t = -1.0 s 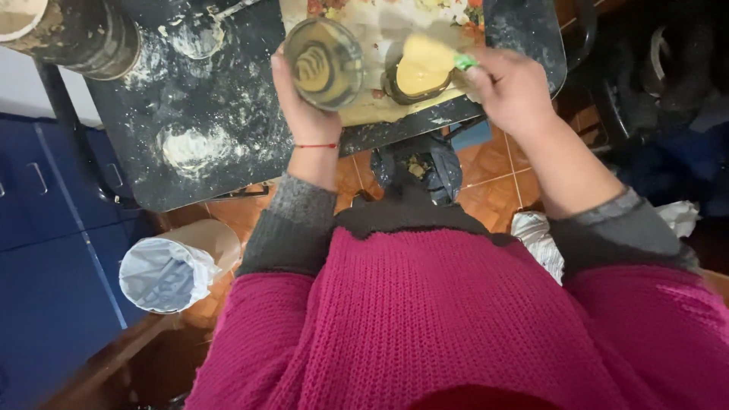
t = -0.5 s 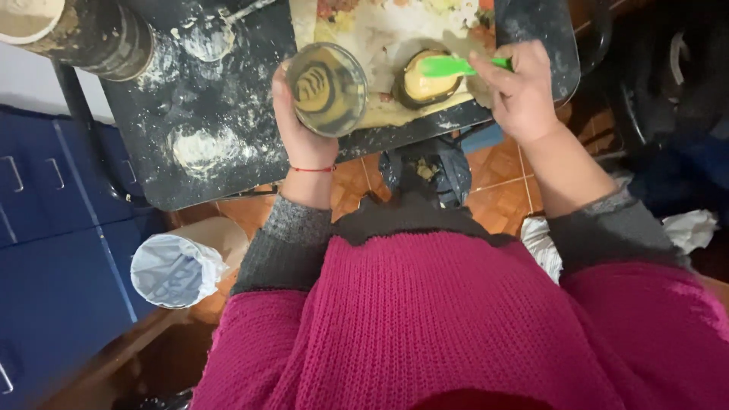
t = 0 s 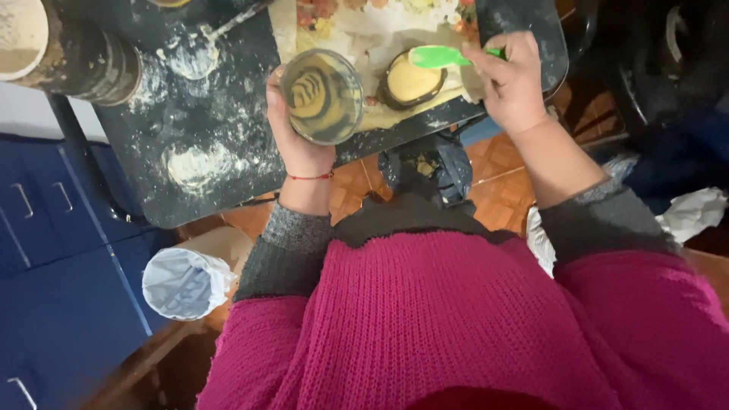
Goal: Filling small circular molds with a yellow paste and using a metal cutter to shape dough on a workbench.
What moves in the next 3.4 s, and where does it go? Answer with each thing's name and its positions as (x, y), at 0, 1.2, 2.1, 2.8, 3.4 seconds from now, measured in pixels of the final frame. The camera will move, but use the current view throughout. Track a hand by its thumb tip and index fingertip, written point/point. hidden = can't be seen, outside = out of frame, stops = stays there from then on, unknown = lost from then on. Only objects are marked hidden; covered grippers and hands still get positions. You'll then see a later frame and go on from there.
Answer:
gray bowl with yellow paste residue: (321, 97) (380, 72) (313, 77) (358, 99) (347, 102)
green spatula: (457, 56) (420, 38) (431, 77) (369, 60) (368, 123)
left hand: (270, 94)/(291, 68) (377, 64)/(370, 35) (257, 83)/(288, 56) (333, 80)/(351, 72) (310, 82)/(332, 55)
right hand: (483, 71)/(462, 57) (460, 49)/(437, 22) (451, 85)/(448, 69) (401, 67)/(366, 61) (403, 128)/(371, 103)

